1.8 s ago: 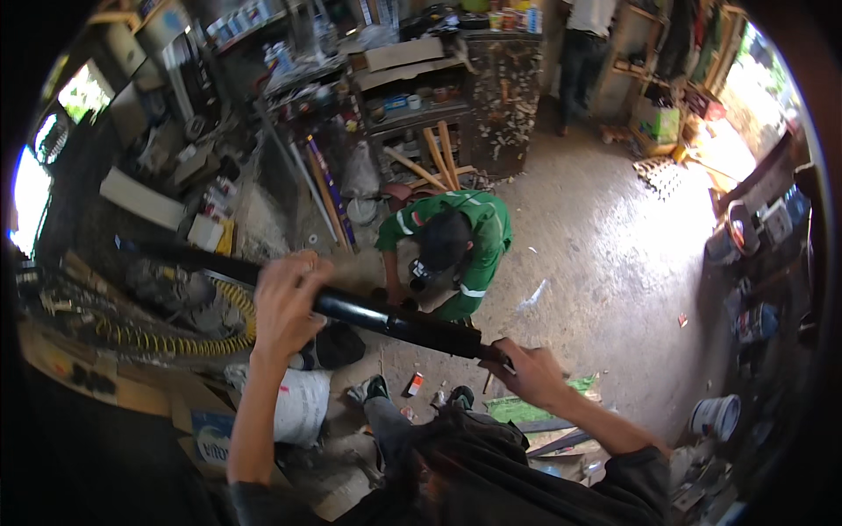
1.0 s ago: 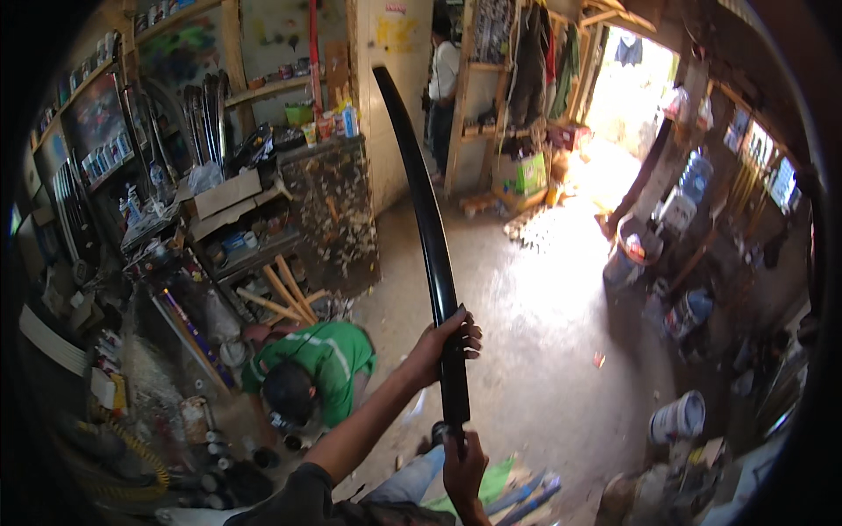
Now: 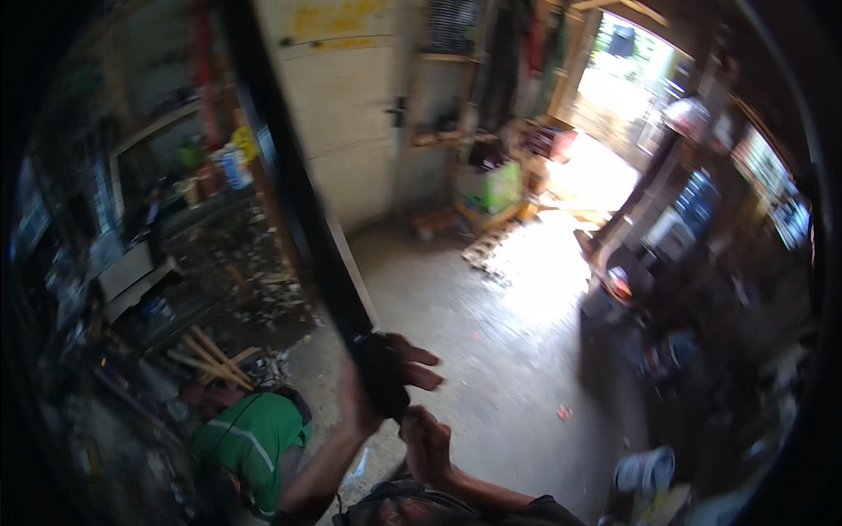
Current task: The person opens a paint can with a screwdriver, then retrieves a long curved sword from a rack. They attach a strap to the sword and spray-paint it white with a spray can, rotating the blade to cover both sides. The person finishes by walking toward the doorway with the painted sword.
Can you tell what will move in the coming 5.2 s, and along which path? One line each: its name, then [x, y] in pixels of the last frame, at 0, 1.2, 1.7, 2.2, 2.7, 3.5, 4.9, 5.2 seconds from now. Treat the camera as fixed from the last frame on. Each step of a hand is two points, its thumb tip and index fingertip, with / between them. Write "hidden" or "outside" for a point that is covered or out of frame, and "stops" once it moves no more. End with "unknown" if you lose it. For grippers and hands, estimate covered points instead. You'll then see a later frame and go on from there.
long curved sword scabbard: [292, 184] [163, 173] [186, 279] outside hidden hidden hidden hidden
paint-stained holding stick: [408, 427] [250, 310] [381, 333] [504, 412] outside hidden hidden hidden
white spray paint can: [234, 167] [251, 161] [256, 183] [311, 471] outside hidden hidden hidden
left hand: [342, 329]/[404, 335] [251, 283]/[243, 291] [361, 317]/[376, 323] [455, 439]/[449, 450] outside unknown
right hand: [405, 422]/[405, 422] [248, 156]/[257, 144] [245, 154]/[223, 182] [242, 450]/[255, 486] outside unknown

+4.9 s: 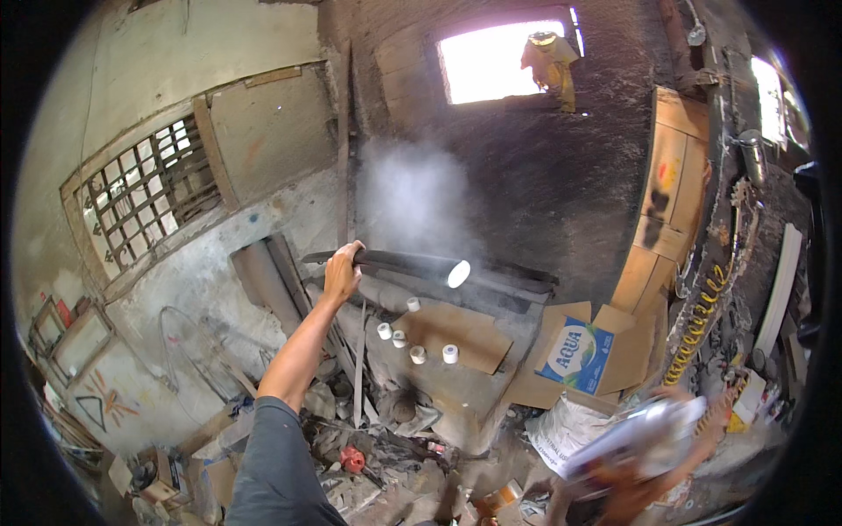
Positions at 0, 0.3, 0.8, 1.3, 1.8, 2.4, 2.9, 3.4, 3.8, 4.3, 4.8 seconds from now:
long curved sword scabbard: [375, 260] [353, 249] [389, 357] [453, 334] [417, 241] [401, 230] [397, 225] [396, 239] [409, 232] [404, 208] [387, 199]
paint-stained holding stick: hidden [379, 427] [419, 514] [439, 504] [355, 337] [344, 326] [315, 366] [295, 396] [306, 389] [349, 341] [360, 317]
white spray paint can: [634, 443] [656, 421] [609, 453] [582, 482] [433, 366] [431, 317] [495, 190] [513, 91] [478, 147] [443, 280] [408, 318]
left hand: [357, 264]/[360, 250] [367, 278]/[355, 260] [401, 382]/[412, 389] [441, 504]/[449, 499] [357, 338]/[357, 349] [343, 329]/[340, 341] [315, 371]/[317, 377] [297, 398]/[302, 402] [310, 388]/[315, 388] [350, 340]/[357, 341] [360, 321]/[364, 314]
right hand: [612, 455]/[685, 395] [593, 431]/[630, 373] [649, 442]/[628, 401] [637, 439]/[621, 416] [441, 363]/[444, 333] [420, 313]/[427, 280] [484, 156]/[495, 141] [494, 54]/[515, 45] [460, 118]/[476, 92] [435, 266]/[447, 230] [399, 313]/[406, 276]

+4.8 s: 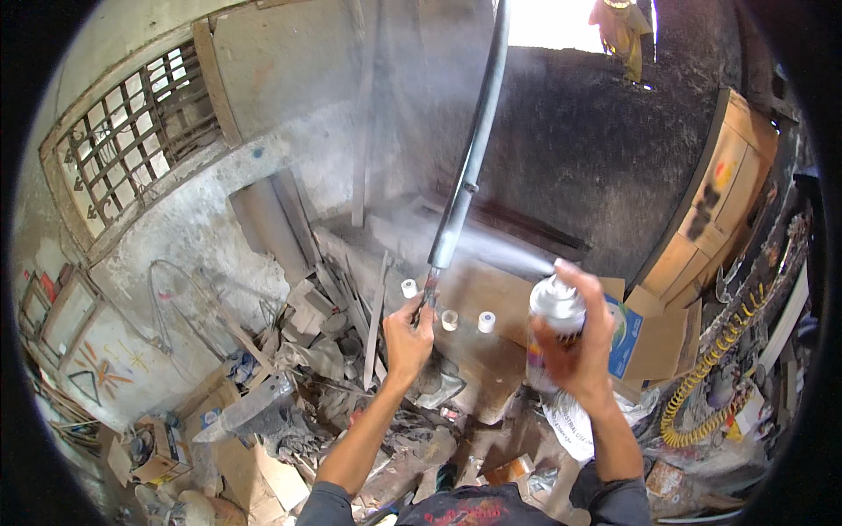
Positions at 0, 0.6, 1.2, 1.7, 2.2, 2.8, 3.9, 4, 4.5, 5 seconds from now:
long curved sword scabbard: [479, 138] [464, 115] [463, 145] [495, 200] [500, 140] [456, 128] [415, 164] [419, 172] [447, 151] [458, 140]
paint-stained holding stick: [426, 297] [388, 337] [363, 395] [421, 378] [404, 290] [382, 275] [296, 383] [296, 397] [347, 315] [368, 246]
white spray paint can: [554, 331] [600, 117] outside [694, 257] [577, 347] [525, 305] [665, 56] [703, 51] [648, 276] [563, 285]
left hand: [429, 305]/[431, 293] [391, 346]/[386, 329] [368, 391]/[365, 379] [422, 380]/[423, 372] [404, 296]/[394, 297] [382, 291]/[366, 286] [301, 391]/[284, 378] [300, 394]/[289, 382] [348, 324]/[349, 321] [364, 257]/[361, 258]
right hand: [533, 319]/[560, 270] [587, 67]/[599, 46] outside [744, 214]/[730, 191] [574, 354]/[590, 295] [505, 310]/[515, 246] [660, 19]/[672, 3] [707, 13]/[718, 4] [702, 223]/[697, 201] [554, 277]/[594, 224]

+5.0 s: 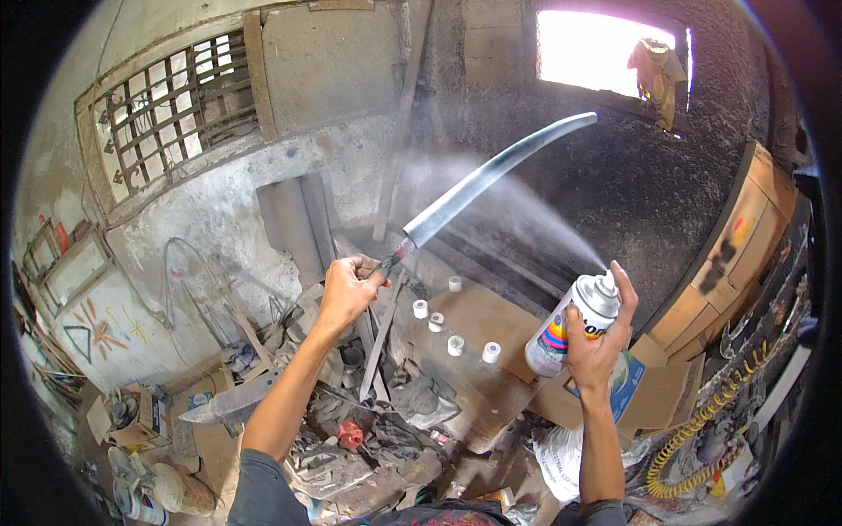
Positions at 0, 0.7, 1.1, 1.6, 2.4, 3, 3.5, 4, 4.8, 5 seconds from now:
long curved sword scabbard: [489, 172] [478, 167] [447, 169] [434, 184] [437, 149] [420, 128] [414, 123] [398, 140] [424, 149] [428, 149]
paint-stained holding stick: [389, 262] [346, 269] [276, 294] [219, 329] [279, 245] [312, 203] [278, 213] [193, 284] [383, 311] [385, 296]
white spray paint can: [571, 325] [585, 284] [636, 232] [696, 216] [569, 239] [397, 302] [511, 195] [635, 161] [673, 222] [667, 229]
left hand: [384, 272]/[381, 272] [337, 282]/[335, 281] [266, 304]/[260, 306] [219, 326]/[208, 327] [274, 254]/[269, 258] [305, 213]/[300, 214] [271, 226]/[264, 229] [194, 287]/[188, 286] [378, 312]/[380, 327] [386, 297]/[387, 315]
right hand: [564, 317]/[608, 269] [589, 255]/[621, 213] [645, 194]/[666, 175] [707, 177]/[724, 175] [561, 201]/[589, 166] [373, 283]/[400, 218] [514, 156]/[541, 138] [647, 128]/[667, 123] [688, 185]/[701, 163] [668, 192]/[681, 161]

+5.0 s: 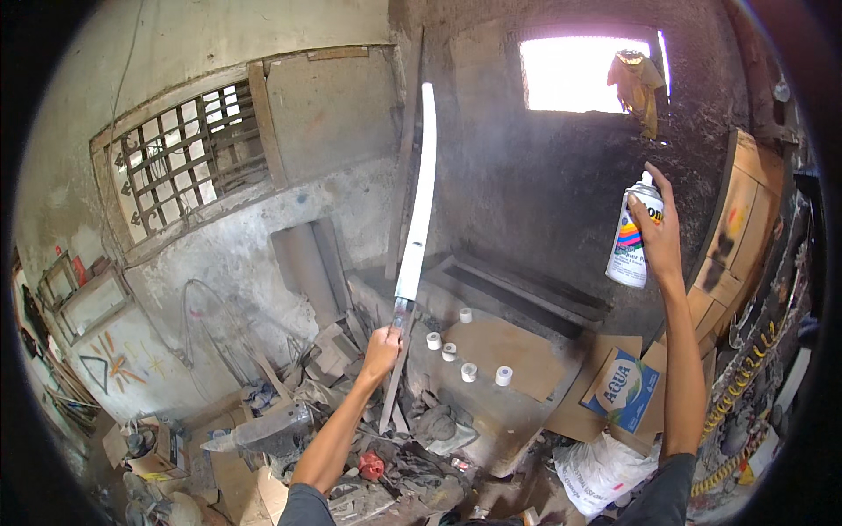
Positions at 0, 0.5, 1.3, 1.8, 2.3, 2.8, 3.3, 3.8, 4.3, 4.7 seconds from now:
long curved sword scabbard: [425, 191] [431, 155] [416, 149] [410, 146] [412, 131] [437, 171] [433, 194] [435, 196] [430, 204] [434, 194]
paint-stained holding stick: [396, 323] [391, 317] [398, 292] [420, 291] [418, 292] [370, 308] [318, 351] [312, 357] [302, 373] [331, 347]
white spray paint can: [635, 233] [548, 204] [538, 347] [544, 433] [556, 424] [529, 394] [620, 193] [624, 198] [641, 65] [608, 227]
left hand: [397, 325]/[399, 340] [393, 325]/[391, 329] [403, 300]/[400, 312] [435, 305]/[428, 310] [435, 302]/[427, 314] [371, 315]/[374, 318] [323, 352]/[325, 360] [315, 360]/[316, 369] [306, 374]/[306, 386] [331, 349]/[337, 352]
right hand: [630, 199]/[642, 169] [527, 187]/[540, 146] [516, 357]/[533, 290] [522, 442]/[557, 391] [530, 433]/[578, 373] [519, 386]/[533, 326] [615, 156]/[624, 133] [616, 162]/[626, 126] [636, 30]/[658, 23] [599, 204]/[614, 153]

